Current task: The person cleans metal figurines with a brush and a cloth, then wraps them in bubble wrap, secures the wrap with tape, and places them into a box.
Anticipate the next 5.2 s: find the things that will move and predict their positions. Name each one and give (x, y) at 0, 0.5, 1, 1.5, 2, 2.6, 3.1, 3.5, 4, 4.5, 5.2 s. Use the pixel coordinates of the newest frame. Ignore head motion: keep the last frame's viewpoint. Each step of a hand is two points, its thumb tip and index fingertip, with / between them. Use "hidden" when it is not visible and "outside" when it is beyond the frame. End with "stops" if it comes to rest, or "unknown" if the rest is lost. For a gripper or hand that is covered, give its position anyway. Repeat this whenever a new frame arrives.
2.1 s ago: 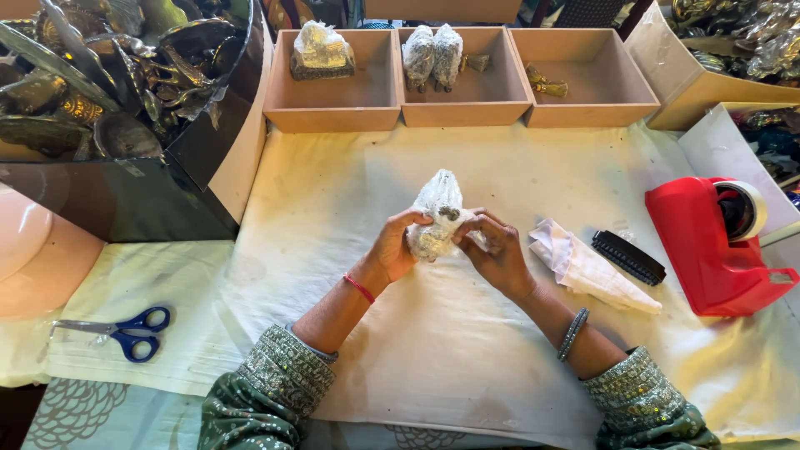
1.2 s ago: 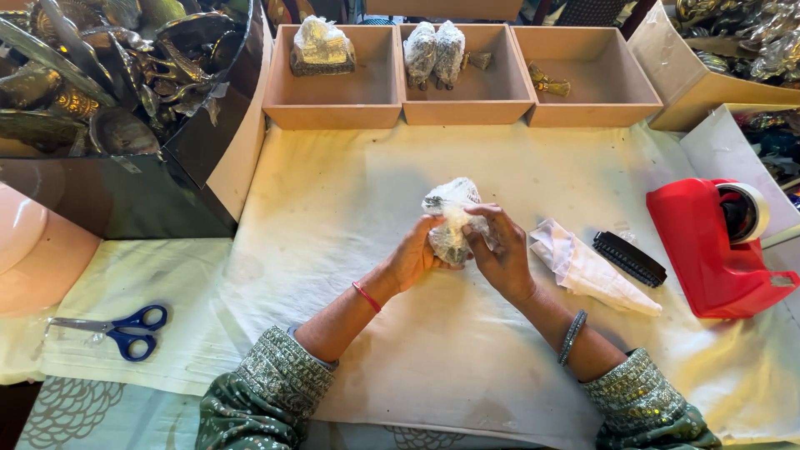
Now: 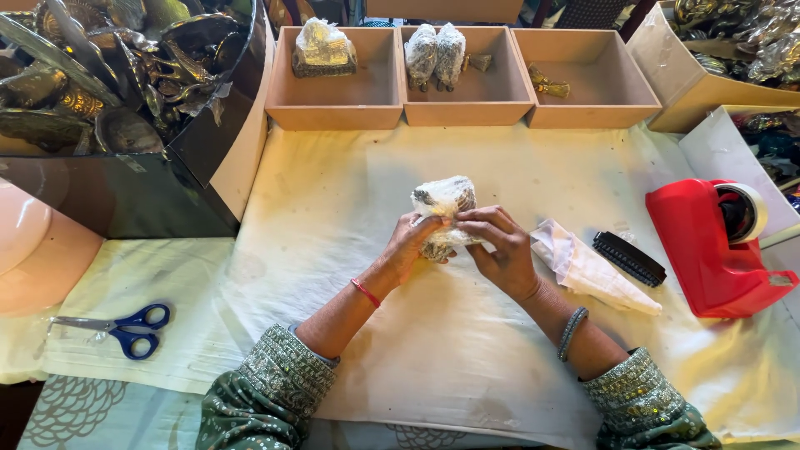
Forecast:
bubble-wrapped metal figurine: (444, 215) (445, 210) (447, 205) (445, 214) (445, 214) (441, 214) (456, 216) (463, 216) (474, 232) (478, 236) (466, 222)
left hand: (446, 218)/(454, 216) (445, 222)/(452, 213) (448, 224)/(448, 205) (441, 218)/(454, 216) (444, 222)/(453, 219) (440, 216)/(446, 212) (447, 226)/(455, 213) (454, 222)/(449, 198) (466, 232)/(464, 209) (473, 242)/(468, 213) (454, 219)/(462, 204)
right hand: (467, 240)/(457, 223) (472, 234)/(461, 221) (465, 229)/(462, 217) (467, 230)/(473, 214) (457, 230)/(464, 218) (467, 247)/(449, 223) (473, 241)/(471, 228) (473, 234)/(471, 220) (468, 249)/(464, 202) (475, 235)/(469, 211) (474, 240)/(477, 188)

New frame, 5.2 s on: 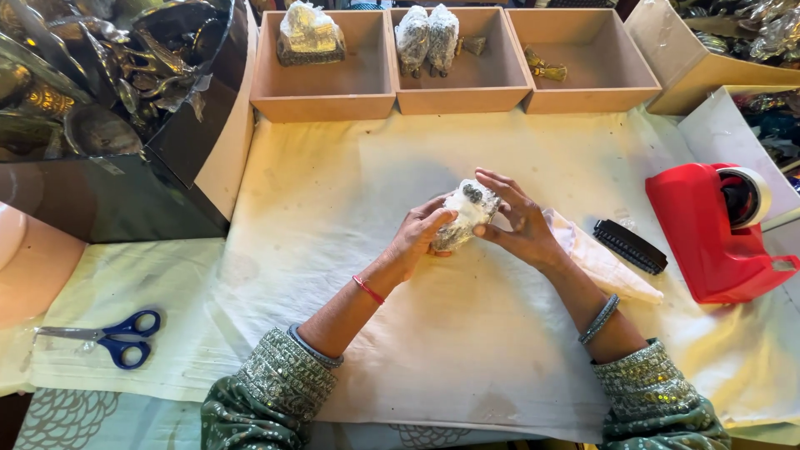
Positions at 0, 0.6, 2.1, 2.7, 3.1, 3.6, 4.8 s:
bubble-wrapped metal figurine: (465, 214) (472, 220) (473, 244) (447, 191) (450, 200) (441, 198) (446, 203)
left hand: (452, 211)/(460, 196) (465, 225)/(468, 206) (460, 245)/(479, 214) (453, 217)/(416, 161) (452, 217)/(428, 179) (443, 216)/(431, 183) (449, 225)/(431, 184)
right hand: (474, 232)/(476, 178) (477, 224)/(482, 200) (471, 262)/(484, 206) (463, 226)/(474, 185) (469, 214)/(479, 190) (461, 226)/(466, 193) (462, 226)/(483, 179)

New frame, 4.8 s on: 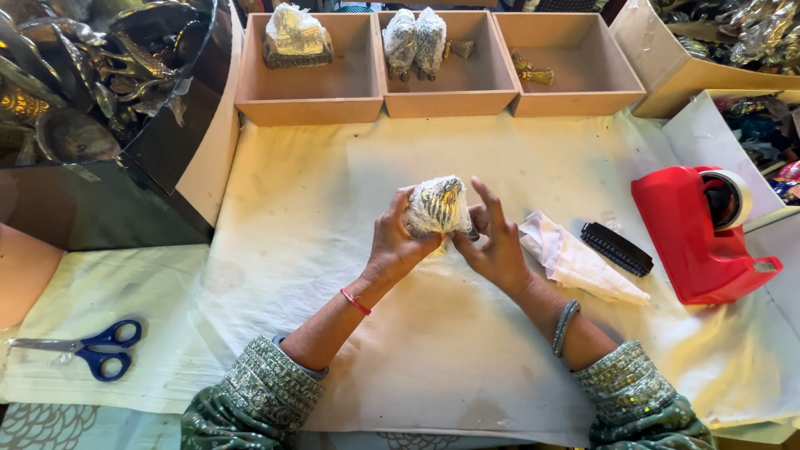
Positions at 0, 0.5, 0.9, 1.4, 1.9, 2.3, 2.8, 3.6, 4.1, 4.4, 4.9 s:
bubble-wrapped metal figurine: (440, 209) (435, 211) (450, 219) (453, 208) (452, 212) (451, 211) (447, 215) (440, 205) (461, 213) (480, 209) (473, 225)
left hand: (443, 231)/(425, 190) (436, 232)/(419, 189) (440, 243)/(436, 191) (448, 234)/(443, 211) (451, 235)/(442, 214) (448, 237)/(443, 213) (445, 244)/(439, 216) (442, 231)/(432, 212) (454, 251)/(443, 215) (435, 219)/(427, 190) (451, 237)/(455, 207)
right hand: (456, 231)/(476, 185) (453, 232)/(451, 211) (450, 242)/(453, 215) (457, 231)/(458, 204) (467, 210)/(469, 193) (454, 226)/(467, 195) (449, 239)/(466, 192) (462, 221)/(482, 192) (445, 237)/(460, 209) (482, 218)/(480, 206) (483, 236)/(477, 213)

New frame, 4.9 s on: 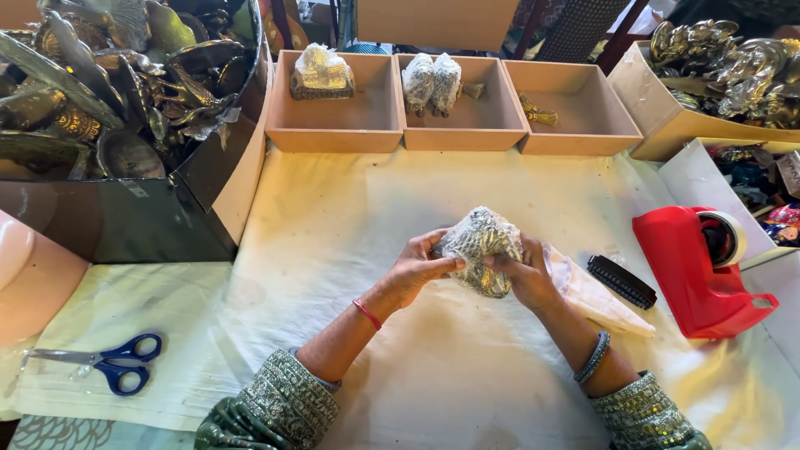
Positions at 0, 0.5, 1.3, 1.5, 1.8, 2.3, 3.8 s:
bubble-wrapped metal figurine: (481, 250) (482, 241) (486, 200) (509, 112) (483, 71) (462, 75) (459, 76)
left hand: (462, 261)/(464, 233) (438, 239)/(442, 223) (440, 237)/(455, 237) (451, 248)/(457, 247) (455, 260)/(456, 259) (452, 253)/(452, 258) (450, 256)/(448, 259)
right hand: (491, 261)/(485, 239) (486, 251)/(486, 231) (483, 222)/(500, 190) (504, 132)/(518, 99) (480, 85)/(493, 58) (458, 86)/(468, 58) (480, 86)/(475, 41)

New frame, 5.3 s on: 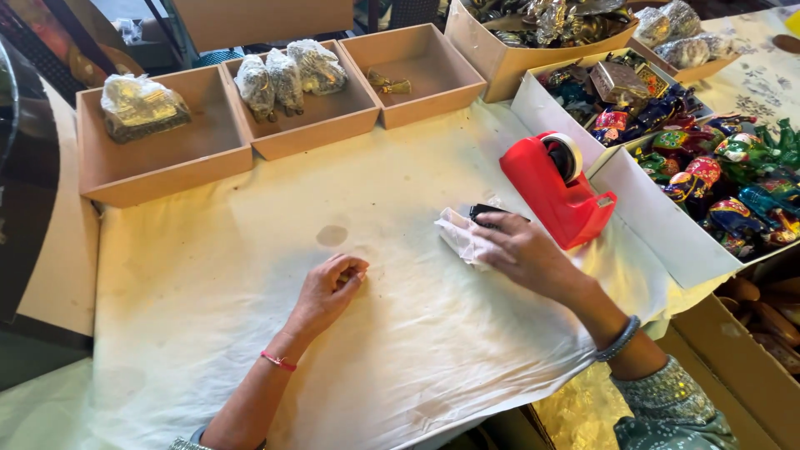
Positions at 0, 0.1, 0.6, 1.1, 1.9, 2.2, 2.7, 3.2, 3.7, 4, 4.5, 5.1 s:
shiny metal Ganesha figurine: hidden hidden hidden hidden (562, 12) (555, 26) (571, 24) (567, 12) (561, 16) (503, 17) (365, 224) (319, 239)
left hand: (361, 274)/(363, 268) (362, 275)/(364, 269) (363, 274)/(364, 266) (366, 278)/(368, 270) (371, 270)/(375, 263) (374, 275)/(377, 268) (373, 282)/(377, 275) (371, 272)/(375, 267) (370, 269)/(374, 265) (373, 275)/(375, 270) (327, 234)/(340, 215) (285, 226)/(333, 237)
right hand: (480, 259)/(476, 230) (501, 240)/(495, 213) (547, 138)/(552, 122) (577, 31)/(588, 13) (556, 30)/outside (557, 29)/(560, 21) (586, 14)/(581, 11) outside outside outside (364, 191)/(357, 174) (480, 210)/(476, 197)

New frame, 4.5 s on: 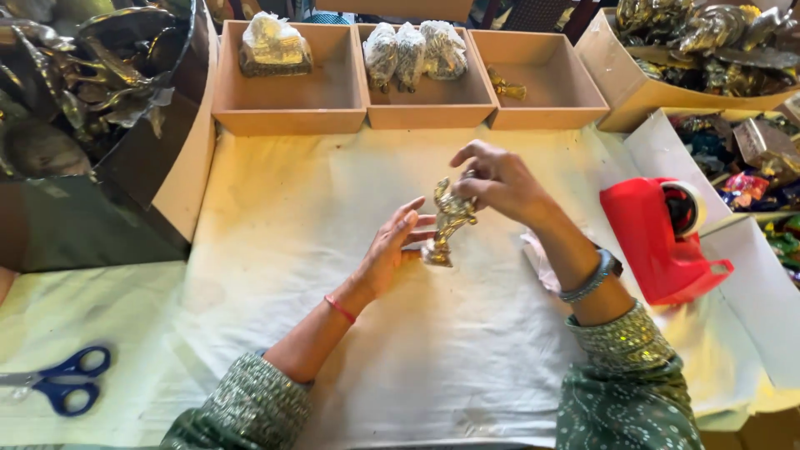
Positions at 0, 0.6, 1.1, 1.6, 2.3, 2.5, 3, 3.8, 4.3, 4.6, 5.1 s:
shiny metal Ganesha figurine: (450, 216) (402, 219) (410, 219) (418, 227) (408, 216) (421, 220) (408, 227) (411, 229) (406, 227) (408, 222) (406, 230)
black brush: (586, 246) (586, 246) (583, 239) (418, 234) (433, 235) (442, 232) (461, 229) (505, 222) (499, 240) stops
pale pink cloth: (541, 261) (541, 261) (541, 261) (541, 261) (541, 261) (541, 261) (541, 261) (541, 261) (552, 260) (494, 195) (407, 185)
left hand: (412, 216)/(424, 202) (377, 198)/(415, 220) (380, 195)/(422, 215) (396, 202)/(430, 219) (387, 200)/(414, 226) (405, 207)/(417, 234) (384, 195)/(424, 212) (385, 195)/(431, 211) (378, 196)/(427, 213) (381, 196)/(422, 215) (387, 200)/(419, 215)
right hand: (460, 184)/(456, 167) (566, 234)/(565, 219) (579, 250)/(592, 241) (428, 244)/(437, 212) (430, 243)/(443, 204) (434, 231)/(459, 194) (453, 225)/(473, 192) (520, 200)/(532, 180) (567, 280)/(573, 265) (519, 220)/(506, 198) (424, 237)/(406, 202)

